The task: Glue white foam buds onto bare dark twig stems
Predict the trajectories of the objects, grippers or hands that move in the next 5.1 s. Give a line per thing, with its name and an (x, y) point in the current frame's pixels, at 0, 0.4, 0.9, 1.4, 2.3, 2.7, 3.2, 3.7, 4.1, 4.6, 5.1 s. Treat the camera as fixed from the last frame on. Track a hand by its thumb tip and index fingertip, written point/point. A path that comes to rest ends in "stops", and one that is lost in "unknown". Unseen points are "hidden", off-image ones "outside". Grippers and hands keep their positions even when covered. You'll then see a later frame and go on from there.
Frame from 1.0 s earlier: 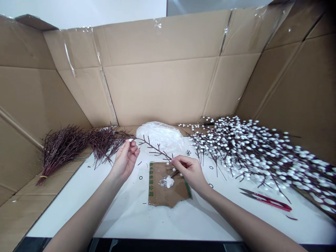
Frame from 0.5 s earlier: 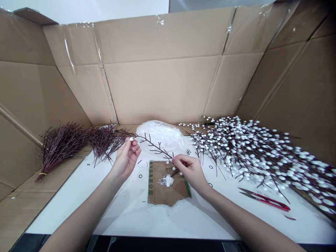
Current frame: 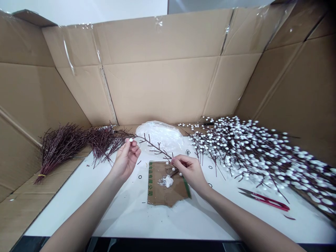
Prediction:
bare dark branching twig: (157, 148) (157, 149) (156, 150) (155, 150) (155, 151) (155, 151) (155, 151) (158, 143) stops
white foam bud: (131, 139) (130, 140) (130, 139) (131, 140) (133, 140) (133, 140) (133, 139) (144, 147) (155, 168) (161, 174) (165, 178)
left hand: (129, 138)/(132, 143) (129, 138)/(132, 142) (129, 137)/(131, 142) (131, 138)/(132, 143) (133, 140)/(134, 141) (133, 140)/(133, 140) (132, 139)/(133, 140) (144, 146)/(145, 147) (157, 167)/(156, 167) (160, 172)/(161, 170) (165, 178)/(166, 176)
right hand: (173, 159)/(172, 167) (173, 159)/(172, 167) (172, 159)/(171, 168) (171, 159)/(173, 171) (171, 160)/(171, 171) (170, 160)/(171, 172) (171, 160)/(173, 173) (175, 155)/(174, 168) stops

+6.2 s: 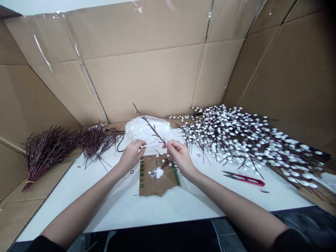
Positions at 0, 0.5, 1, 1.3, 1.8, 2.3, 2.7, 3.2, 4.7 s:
bare dark branching twig: (151, 127) (152, 126) (152, 124) (154, 122) (150, 124) (142, 131) (143, 133) (139, 139) (143, 137)
white foam bud: hidden hidden hidden hidden (146, 151) (148, 150) (149, 152) (150, 153) (152, 156)
left hand: (145, 147)/(147, 146) (146, 143)/(145, 138) unknown
right hand: (166, 142)/(164, 149) (167, 142)/(165, 148) (167, 141)/(165, 147) (167, 141)/(167, 147) (162, 146)/(163, 152) (159, 150)/(159, 154) (158, 150)/(162, 156) (156, 154)/(160, 160) (157, 154)/(158, 161)

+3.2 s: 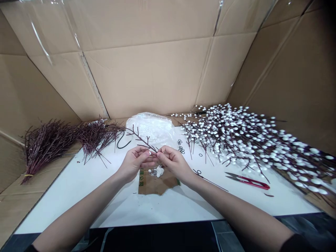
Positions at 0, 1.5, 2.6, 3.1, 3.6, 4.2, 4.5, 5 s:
bare dark branching twig: (140, 137) (144, 135) (142, 140) (158, 123) (167, 127) (165, 133) (170, 127) (172, 121)
dark twig with white buds: (164, 160) (167, 159) (166, 160) (168, 160) (169, 160) (168, 158) (169, 153) (166, 154)
left hand: (152, 152)/(149, 152) (153, 154)/(154, 155) (155, 156)/(155, 156) (151, 148)/(153, 147) (146, 140)/(147, 142) (144, 139)/(147, 139) (148, 138)/(148, 137) (156, 155)/(154, 152)
right hand: (157, 153)/(160, 159) (157, 153)/(158, 160) (157, 155)/(158, 161) (162, 145)/(166, 151) (170, 155)/(176, 150) (172, 163)/(176, 155) (171, 157)/(178, 150) (167, 157)/(179, 150)

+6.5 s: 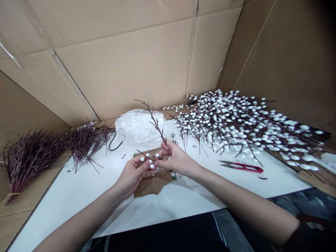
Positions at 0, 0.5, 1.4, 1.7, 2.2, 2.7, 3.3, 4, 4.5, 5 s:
bare dark branching twig: (156, 123) (154, 126) (154, 128) (155, 125) (154, 124) (169, 112) (169, 110) (168, 110) (159, 117) (156, 120)
dark twig with white buds: (154, 161) (154, 165) (154, 167) (154, 164) (154, 163) (160, 147) (161, 147) (160, 150) (155, 157) (154, 160)
white foam bud: (142, 159) (142, 163) (141, 167) (141, 162) (143, 161) hidden hidden hidden hidden hidden
white foam bud: hidden hidden hidden hidden hidden hidden hidden (128, 154) (143, 153) (142, 157)
left hand: (152, 161)/(152, 161) (153, 164)/(153, 164) (155, 169)/(153, 168) (152, 164)/(151, 165) (151, 163)/(151, 161) (146, 146)/(146, 144) (146, 139)/(151, 139) (142, 151)/(142, 150) (147, 158)/(147, 157) (149, 162)/(150, 160)
right hand: (155, 164)/(165, 151) (156, 168)/(163, 153) (155, 171)/(164, 155) (156, 167)/(165, 152) (155, 166)/(166, 152) (160, 150)/(174, 141) (161, 151)/(175, 141) (159, 153)/(174, 143) (156, 160)/(169, 148) (155, 163)/(167, 152)

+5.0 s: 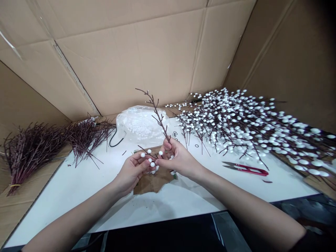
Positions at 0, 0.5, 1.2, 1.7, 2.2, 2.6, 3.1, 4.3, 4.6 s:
bare dark branching twig: (159, 118) (156, 120) (155, 122) (154, 123) stops
dark twig with white buds: (155, 158) (154, 162) (154, 162) (154, 164) stops
white foam bud: (143, 155) (142, 159) (142, 161) (142, 163) (142, 165) (142, 164) (142, 164) (140, 161) (139, 162)
left hand: (150, 160)/(151, 158) (152, 162)/(152, 162) (152, 163)/(151, 165) (153, 165)/(150, 167) (153, 167)/(152, 166) (154, 167)/(153, 167) (153, 169)/(153, 169) (150, 165)/(151, 167) (152, 165)/(152, 169)
right hand: (156, 162)/(169, 150) (157, 164)/(167, 151) (156, 165)/(167, 152) (157, 168)/(166, 153) (157, 170)/(164, 154) (157, 170)/(165, 154) (156, 171)/(164, 154) (153, 168)/(162, 155) (151, 170)/(162, 156)

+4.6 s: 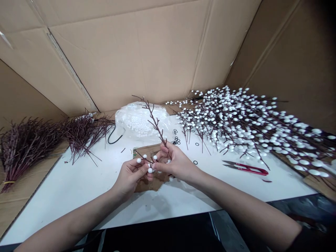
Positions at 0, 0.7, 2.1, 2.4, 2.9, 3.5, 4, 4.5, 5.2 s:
bare dark branching twig: (154, 122) (154, 121) (152, 123) (155, 119) (154, 119) (174, 117) (213, 95) (266, 65) (180, 89)
dark twig with white buds: (151, 163) (152, 164) (152, 166) (152, 161) (150, 161) (158, 158) (173, 136) hidden hidden
white foam bud: (139, 160) (139, 160) (138, 164) (138, 157) (137, 157) (133, 147) hidden hidden hidden
left hand: (151, 164)/(151, 168) (151, 167)/(150, 169) (152, 169)/(151, 172) (149, 163)/(149, 164) (147, 164)/(149, 163) (145, 157)/(144, 152) (144, 151)/(147, 143) (139, 140)/(143, 140) (137, 134)/(141, 133)
right hand: (151, 169)/(163, 154) (152, 171)/(165, 156) (150, 170)/(162, 156) (152, 164)/(166, 154) (151, 164)/(165, 154) (174, 162)/(177, 148) (200, 150)/(212, 148) (229, 105)/(248, 106) (170, 136)/(184, 131)

